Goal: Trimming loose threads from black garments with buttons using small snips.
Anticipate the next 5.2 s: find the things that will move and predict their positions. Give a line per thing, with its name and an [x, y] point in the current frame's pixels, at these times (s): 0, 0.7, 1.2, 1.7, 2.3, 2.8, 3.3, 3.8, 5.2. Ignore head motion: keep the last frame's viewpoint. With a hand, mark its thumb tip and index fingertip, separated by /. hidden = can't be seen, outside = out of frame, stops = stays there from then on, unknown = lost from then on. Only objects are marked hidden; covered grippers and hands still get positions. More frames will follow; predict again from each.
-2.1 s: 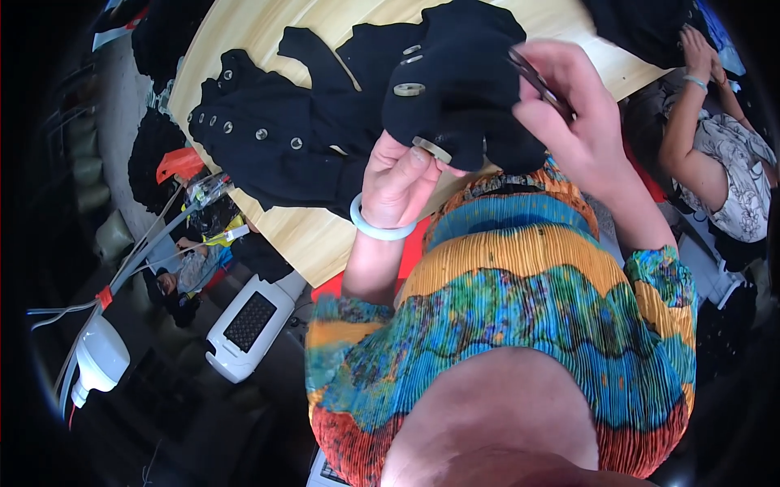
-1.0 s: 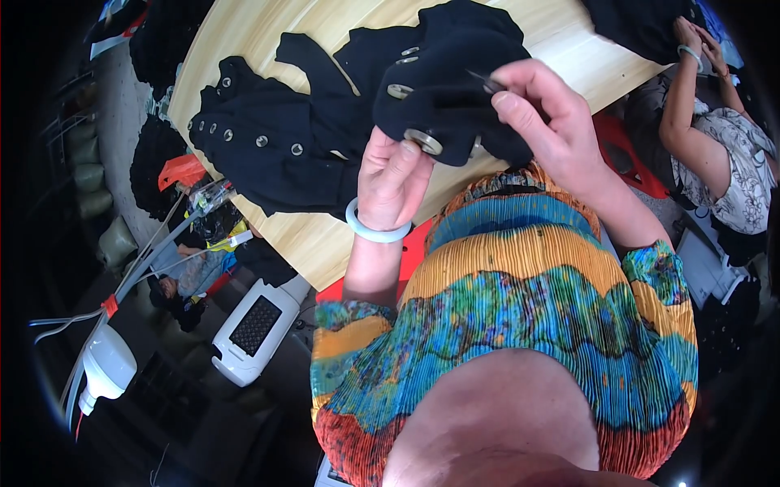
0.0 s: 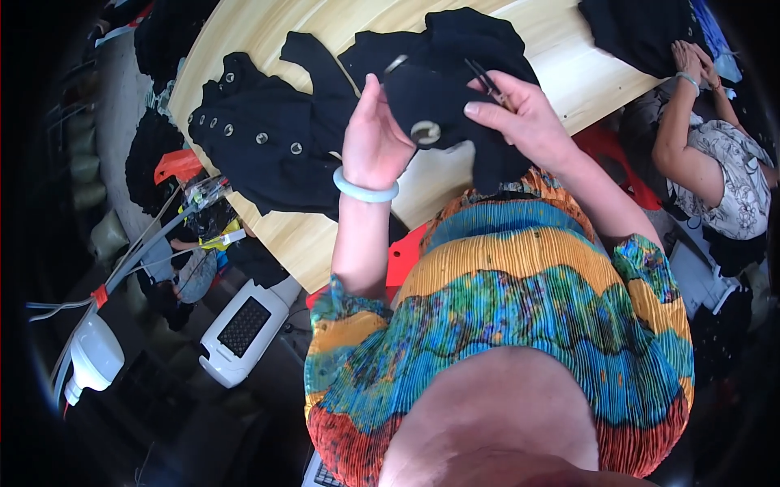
small thread snips: [490, 85] [500, 44] [479, 116] [529, 83] [498, 105] [494, 140] [488, 141] [527, 79] [492, 63]
black buttoned garment: [448, 88] [463, 97] [458, 67] [452, 88] [452, 76] [459, 79] [461, 81] [460, 92] [445, 81]
left hand: [370, 77]/[414, 68] [411, 108]/[434, 82] [428, 110]/[446, 93] [412, 130]/[424, 85] [416, 130]/[431, 89] [404, 142]/[414, 91] [423, 148]/[432, 123] [397, 137]/[426, 91] [429, 121]/[444, 117]
right hand: [470, 112]/[464, 100] [476, 74]/[466, 64] [490, 108]/[472, 93] [506, 103]/[512, 63] [495, 104]/[489, 82] [491, 159]/[494, 134] [487, 158]/[489, 133] [506, 101]/[510, 63] [468, 91]/[470, 62]

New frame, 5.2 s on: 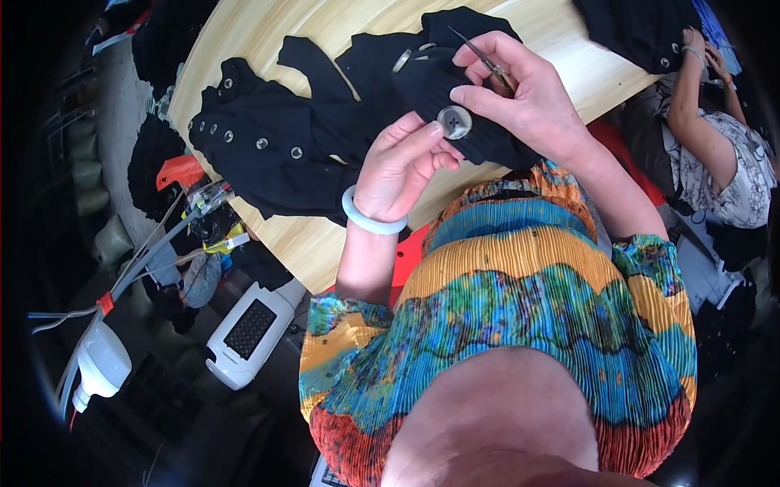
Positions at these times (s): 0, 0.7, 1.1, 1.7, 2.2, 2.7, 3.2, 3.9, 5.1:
small thread snips: [486, 63] [487, 136] [545, 86] [502, 139] [485, 145] [523, 121] [491, 140] [496, 121] [521, 43]
black buttoned garment: [439, 83] [452, 67] [448, 84] [452, 78] [453, 70] [447, 81] [451, 78] [448, 77] [455, 84]
left hand: [424, 124]/[439, 119] [410, 131]/[434, 105] [425, 130]/[437, 101] [398, 135]/[412, 96] [425, 134]/[441, 116] [415, 131]/[423, 109] [410, 139]/[422, 115] [421, 148]/[433, 122] [536, 184]/[521, 173]
right hand: [462, 92]/[464, 63] [474, 134]/[464, 108] [507, 82]/[502, 53] [495, 169]/[499, 130] [498, 135]/[485, 125] [510, 146]/[513, 103] [497, 157]/[494, 134] [502, 133]/[498, 119] [511, 46]/[513, 57]

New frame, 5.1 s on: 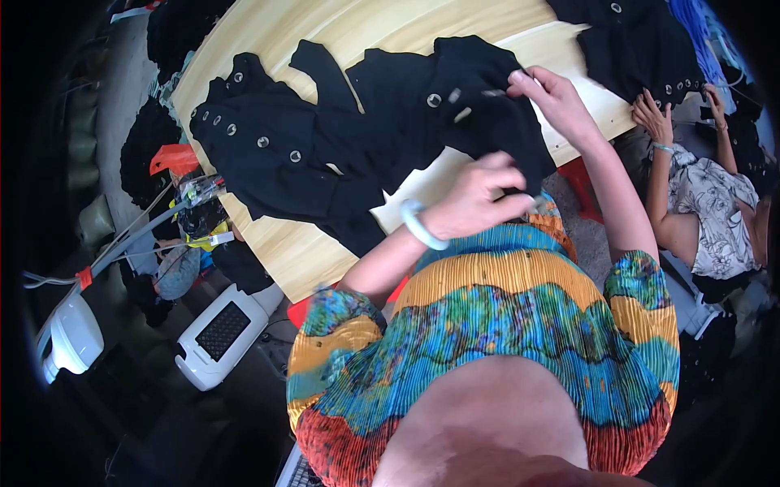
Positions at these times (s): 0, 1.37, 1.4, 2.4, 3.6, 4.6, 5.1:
small thread snips: [524, 77] [485, 89] [488, 85] [537, 26] [621, 191] [604, 359] [555, 372]
black buttoned garment: [457, 110] [456, 115] [458, 112] [195, 243] [362, 144] hidden hidden
left hand: [526, 206]/[513, 195] [445, 111]/[436, 110] [447, 110]/[437, 109] [94, 376]/[82, 364] [363, 84]/[339, 65] [525, 203]/[531, 188] [564, 262]/[572, 253]
right hand: [515, 79]/[515, 89] [466, 93]/[476, 87] [466, 90]/[474, 86] [526, 38]/[498, 33] [620, 191]/[592, 187] [603, 362]/[599, 351] [557, 371]/[553, 369]

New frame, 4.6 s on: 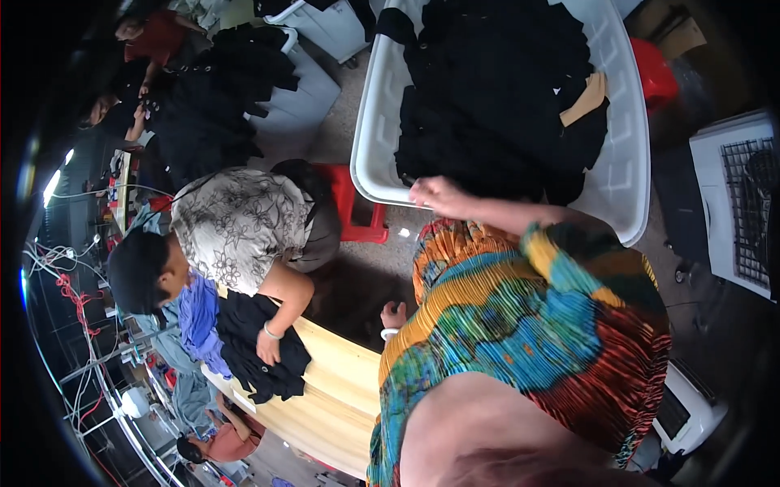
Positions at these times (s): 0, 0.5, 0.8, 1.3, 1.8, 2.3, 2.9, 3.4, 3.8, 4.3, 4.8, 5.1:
small thread snips: [412, 183] [513, 104] [510, 74] [497, 16] [488, 22] [529, 32] [558, 108] outside [381, 131] [343, 168] [371, 154] [403, 169]
black buttoned garment: [500, 103] [500, 103] [500, 103] [491, 62] [470, 58] [464, 72] [484, 118] [439, 89] [433, 155] [417, 188] [385, 207] [353, 225]
left hand: [403, 302]/[392, 301] [400, 276]/[391, 271] [438, 189]/[430, 173] [447, 183]/[433, 173] [456, 177]/[446, 175] [455, 161]/[445, 151] [502, 79]/[491, 42] [476, 186]/[477, 146] [381, 165]/[368, 158] [370, 172]/[365, 161] [336, 216]/[350, 197] [267, 298]/[272, 261]
right hand: [413, 189]/[413, 198] [509, 106]/[513, 109] [510, 74]/[515, 74] [482, 21]/[481, 14] [491, 29]/[493, 24] [524, 42]/[523, 37] [537, 136]/[531, 118] outside [394, 125]/[378, 121] [345, 172]/[330, 168] [363, 178]/[349, 162] [401, 201]/[375, 160]

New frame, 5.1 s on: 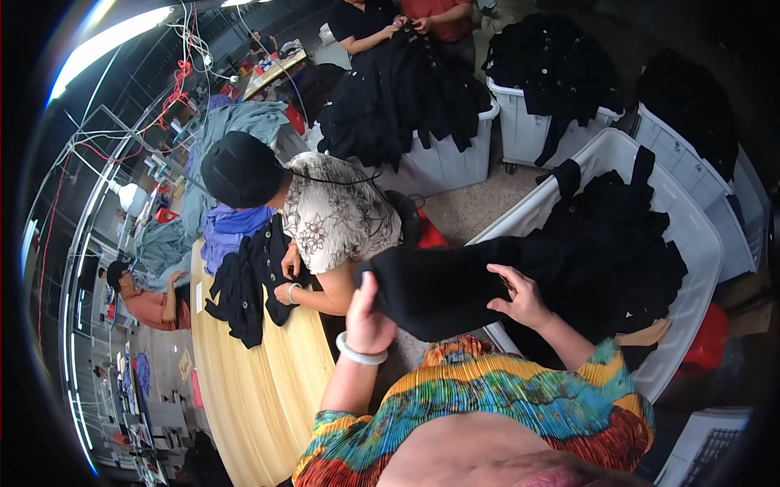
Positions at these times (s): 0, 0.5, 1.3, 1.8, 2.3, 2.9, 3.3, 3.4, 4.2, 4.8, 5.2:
small thread snips: [507, 286] [557, 267] [553, 267] hidden hidden hidden [110, 397] [145, 405] [310, 372] [308, 372] [262, 374]
black buttoned garment: [457, 290] [422, 292] [432, 293] [420, 294] [383, 325] [226, 369] [204, 437] [214, 440] [279, 387] [276, 393] [248, 417]
left hand: [367, 275]/[393, 259] [266, 320]/[284, 281] [223, 321]/[246, 293] [239, 327]/[253, 300] [202, 366]/[204, 344] [162, 468]/[146, 457] [165, 458]/[158, 443] [171, 456]/[169, 441] [237, 417]/[245, 407] [250, 431]/[251, 423] [243, 438]/[229, 427]
right hand: [488, 304]/[496, 266] [558, 265]/[552, 250] [549, 276]/[549, 263] [610, 227]/[608, 220] [729, 220]/[711, 189] [130, 330]/[134, 342] [119, 415]/[127, 422] [153, 422]/[159, 422] [319, 375]/[318, 372] [315, 379]/[318, 378] [267, 386]/[269, 386]

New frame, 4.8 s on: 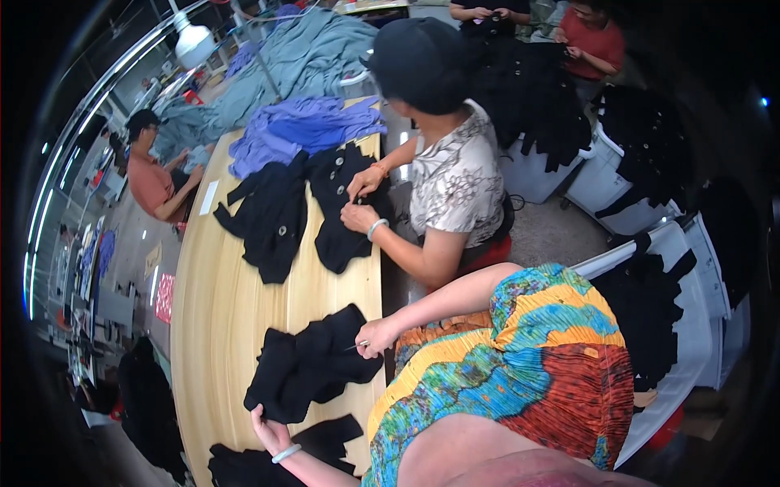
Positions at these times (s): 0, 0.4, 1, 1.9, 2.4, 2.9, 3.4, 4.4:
small thread snips: [358, 346] [310, 341] [298, 388] [223, 370] [255, 385] [263, 388] [263, 394] [275, 366]
black buttoned garment: [307, 363] [280, 401] [271, 400] [260, 409] [293, 409] [293, 410] [294, 419] [297, 397]
left hand: [256, 407]/[257, 393] [267, 430]/[236, 403] [251, 412]/[243, 403] [275, 437]/[247, 413] [298, 436]/[278, 420] [271, 431]/[272, 413] [278, 433]/[272, 413] [287, 419]/[296, 399]
right hand: [368, 358]/[367, 356] [313, 358]/[311, 356] [305, 405]/[265, 379] [238, 394]/[237, 395] [266, 405]/[268, 404] [271, 407]/[271, 405] [272, 416]/[270, 412] [246, 366]/[249, 364]

